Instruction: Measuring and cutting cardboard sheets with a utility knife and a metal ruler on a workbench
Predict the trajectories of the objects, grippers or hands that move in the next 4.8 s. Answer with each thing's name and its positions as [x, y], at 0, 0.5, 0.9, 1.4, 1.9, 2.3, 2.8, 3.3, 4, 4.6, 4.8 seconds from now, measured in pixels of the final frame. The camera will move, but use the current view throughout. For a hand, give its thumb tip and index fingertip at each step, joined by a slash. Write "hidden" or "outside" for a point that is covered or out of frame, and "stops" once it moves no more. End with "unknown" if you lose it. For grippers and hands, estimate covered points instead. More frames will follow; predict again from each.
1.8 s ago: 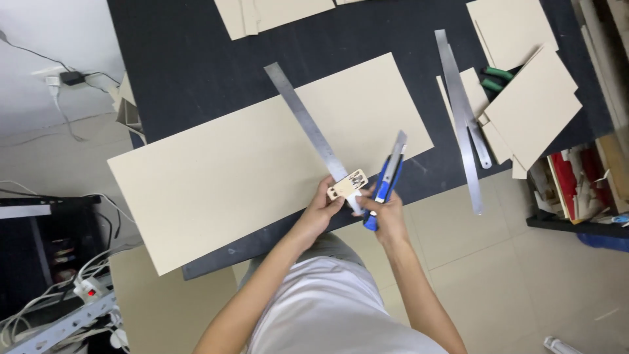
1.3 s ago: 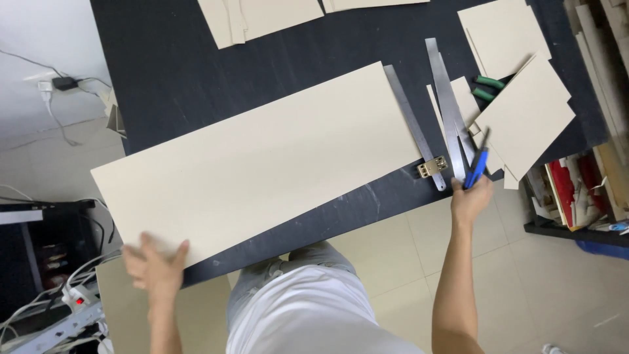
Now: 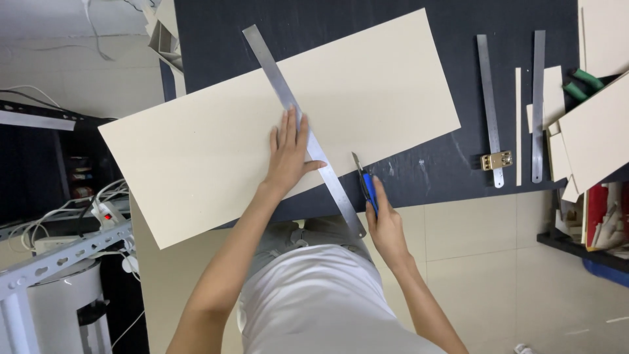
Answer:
blue utility knife: [368, 187] [361, 181] [359, 179] [362, 182] [362, 177] [362, 177] [361, 178] [360, 180] [360, 180] [359, 123] [316, 67]
long metal ruler: [304, 132] [301, 130] [309, 129] [324, 117] [325, 112] [326, 112] [325, 115] [325, 117] [325, 118] [325, 125] [324, 124]
left hand: [325, 166]/[306, 117] [316, 166]/[291, 112] [325, 166]/[304, 109] [337, 164]/[318, 105] [339, 163]/[319, 102] [338, 164]/[320, 102] [338, 165]/[320, 102] [337, 167]/[331, 109] [337, 167]/[330, 108] [334, 165]/[317, 105] [335, 165]/[315, 103]
right hand: [369, 207]/[374, 180] [367, 208]/[363, 183] [367, 209]/[362, 181] [368, 209]/[360, 179] [369, 207]/[360, 179] [369, 207]/[361, 179] [367, 209]/[360, 180] [366, 210]/[360, 181] [365, 210]/[359, 181] [365, 142]/[358, 118] [322, 89]/[318, 60]

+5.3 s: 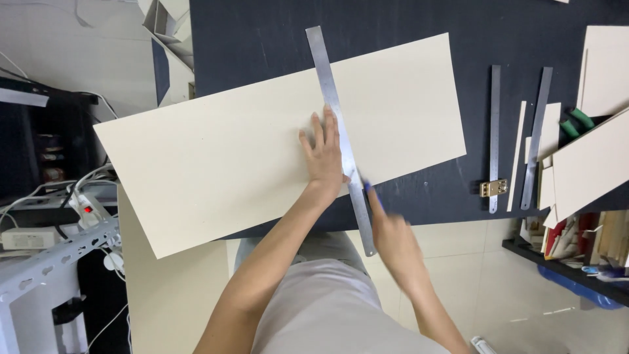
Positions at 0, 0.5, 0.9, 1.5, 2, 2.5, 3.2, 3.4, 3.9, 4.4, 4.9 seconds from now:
blue utility knife: [370, 193] [343, 88] [372, 202] [342, 88] [392, 228] [344, 90] [490, 113] [539, 140] [377, 208] [342, 213] [328, 186]
long metal ruler: [342, 141] [344, 143] [342, 143] [344, 145] [344, 147] [343, 148] [344, 154] [346, 155] [346, 147] [283, 144] [286, 147]
large cardboard sheet: [285, 144] [285, 144] [285, 144] [285, 144] [285, 144] [285, 144] [285, 144] [285, 144] [242, 150] [277, 126] [273, 125]
square cardboard piece: hidden hidden hidden hidden hidden hidden [401, 110] [447, 116] [458, 117] stops
left hand: [347, 182]/[334, 120] [346, 183]/[335, 120] [348, 183]/[334, 122] [346, 183]/[334, 120] [347, 183]/[334, 122] [345, 184]/[333, 121] [347, 185]/[334, 121] [342, 182]/[325, 126] [156, 190]/[146, 185] [228, 164]/[212, 134] [295, 177]/[271, 120]
right hand: [379, 223]/[368, 191] [350, 113]/[346, 85] [381, 232]/[371, 203] [348, 114]/[344, 83] [403, 249]/[387, 225] [351, 110]/[342, 83] [460, 129]/[471, 130] [503, 148]/[517, 148] [362, 239]/[379, 223] [322, 238]/[333, 231] [334, 210]/[333, 185]

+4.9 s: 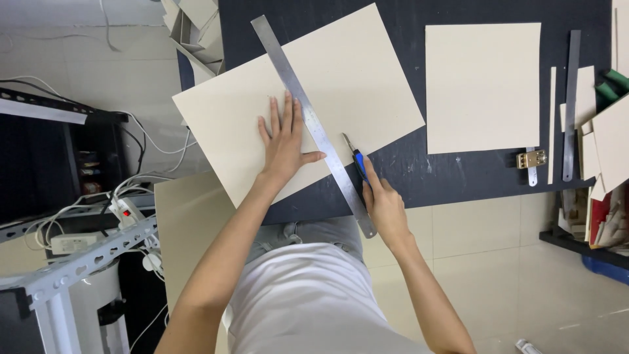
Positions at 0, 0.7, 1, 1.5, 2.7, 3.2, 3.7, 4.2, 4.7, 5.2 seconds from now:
blue utility knife: [359, 162] [358, 155] [358, 153] [358, 154] [358, 155] [315, 51] [352, 146] [308, 47] [357, 155] [303, 39]
long metal ruler: [314, 127] [322, 109] [322, 103] [324, 105] [323, 105] [323, 108] [319, 106] [321, 109] stops
left hand: [325, 157]/[298, 102] [336, 148]/[307, 88] [336, 146]/[309, 85] [335, 150]/[308, 83] [336, 152]/[308, 83] [333, 148]/[310, 85] stops
right hand: [367, 185]/[364, 161] [370, 185]/[364, 155] [371, 185]/[364, 154] [372, 188]/[366, 155] [372, 189]/[364, 155] [324, 79]/[318, 48] [365, 173]/[350, 142] [317, 75]/[310, 43] [371, 183]/[356, 154] [313, 65]/[307, 34]

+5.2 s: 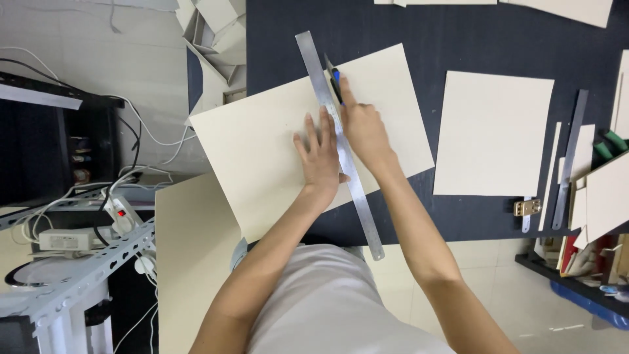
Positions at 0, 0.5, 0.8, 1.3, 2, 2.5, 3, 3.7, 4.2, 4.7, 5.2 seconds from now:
blue utility knife: [336, 83] [362, 152] [390, 230] [444, 102] [330, 87] [408, 95] [493, 138] [532, 171] [527, 140] [460, 148] [460, 148]
long metal ruler: [341, 146] [341, 146] [341, 146] [343, 151] [343, 153] [347, 157] [354, 148] stops
large cardboard sheet: [314, 143] [314, 143] [314, 143] [314, 143] [314, 143] [314, 143] [267, 162] [202, 139] [429, 149] [384, 111] [386, 86]
square cardboard piece: [492, 135] [492, 135] [492, 135] [492, 135] [492, 135] [492, 135] [492, 135] [492, 104] [492, 79] [409, 24] outside
square cardboard piece: hidden hidden hidden [382, 115] [388, 123] [384, 119] [445, 144] [496, 139] [507, 87] [447, 19] outside
stack of cardboard sheets: [560, 9] [560, 9] [560, 9] [560, 9] [560, 9] [560, 9] [560, 9] [560, 9] [560, 9] [560, 9] outside
left hand: [345, 181]/[330, 120] [344, 181]/[329, 121] [343, 181]/[329, 122] [346, 183]/[332, 122] [346, 182]/[331, 121] [350, 184]/[333, 122] [341, 183]/[319, 137] [186, 184]/[167, 180] [398, 143]/[390, 137] [380, 112]/[364, 99] unknown
right hand: [343, 109]/[340, 78] [363, 179]/[354, 147] [402, 261]/[393, 231] [421, 133]/[440, 133] [347, 122]/[343, 92] [406, 132]/[424, 126] [480, 171]/[506, 158] [543, 189]/[552, 190] [541, 154]/[544, 157] [536, 107]/[526, 120] outside

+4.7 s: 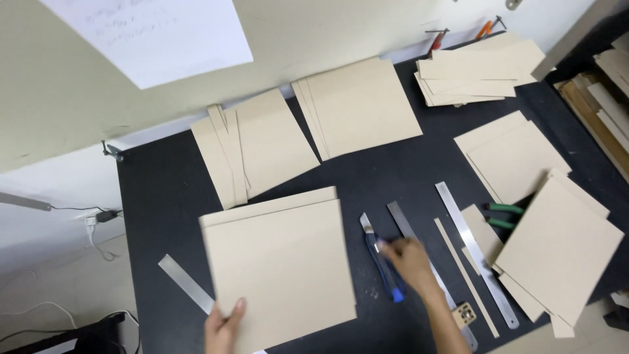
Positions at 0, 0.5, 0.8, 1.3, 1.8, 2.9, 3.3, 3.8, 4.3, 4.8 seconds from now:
large cardboard sheet: [280, 275] [263, 251] [252, 236] [262, 331] outside outside outside outside [283, 342] [282, 302]
square cardboard piece: [271, 202] [243, 193] [225, 188] [280, 217] hidden hidden hidden hidden hidden hidden
square cardboard piece: [271, 206] [241, 195] [223, 189] [269, 240] hidden hidden hidden hidden hidden hidden
stack of cardboard sheets: [358, 107] [359, 99] [342, 132] [330, 209] [289, 279] [305, 290] [307, 285] [290, 321] [313, 280] [313, 262]
right hand: [378, 239]/[391, 242] [377, 117]/[393, 127] [369, 175]/[377, 163] [388, 283]/[392, 242] [342, 285]/[360, 245] [356, 272]/[359, 256] [355, 268]/[357, 259] [353, 272]/[355, 263] [353, 270]/[356, 261] [362, 273]/[366, 260]

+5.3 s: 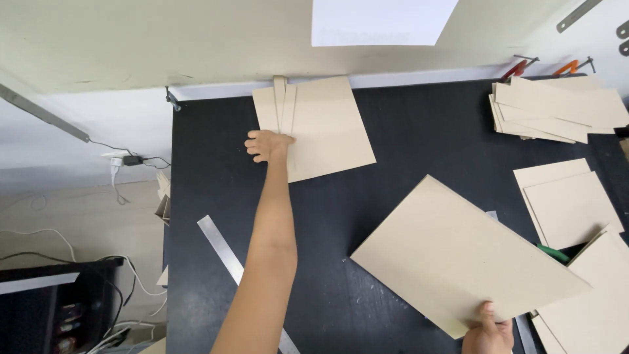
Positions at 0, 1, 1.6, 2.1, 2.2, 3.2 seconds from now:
large cardboard sheet: [464, 258] [441, 239] [365, 274] [369, 281] [371, 281] hidden
stack of cardboard sheets: [464, 254] [433, 216] [367, 271] [370, 278] [372, 278] hidden
cardboard sheets with narrow strips: [314, 129] [319, 229] [352, 282] [358, 287] [360, 289] outside
left hand: [297, 138]/[260, 139] [254, 234]/[243, 219] [298, 279]/[284, 260] [298, 277]/[280, 261] [298, 278]/[282, 263] [351, 343]/[346, 311]
right hand: [488, 301]/[496, 295] [447, 254]/[441, 247] [410, 286]/[415, 272] [400, 291]/[403, 285] [394, 293]/[402, 290] outside

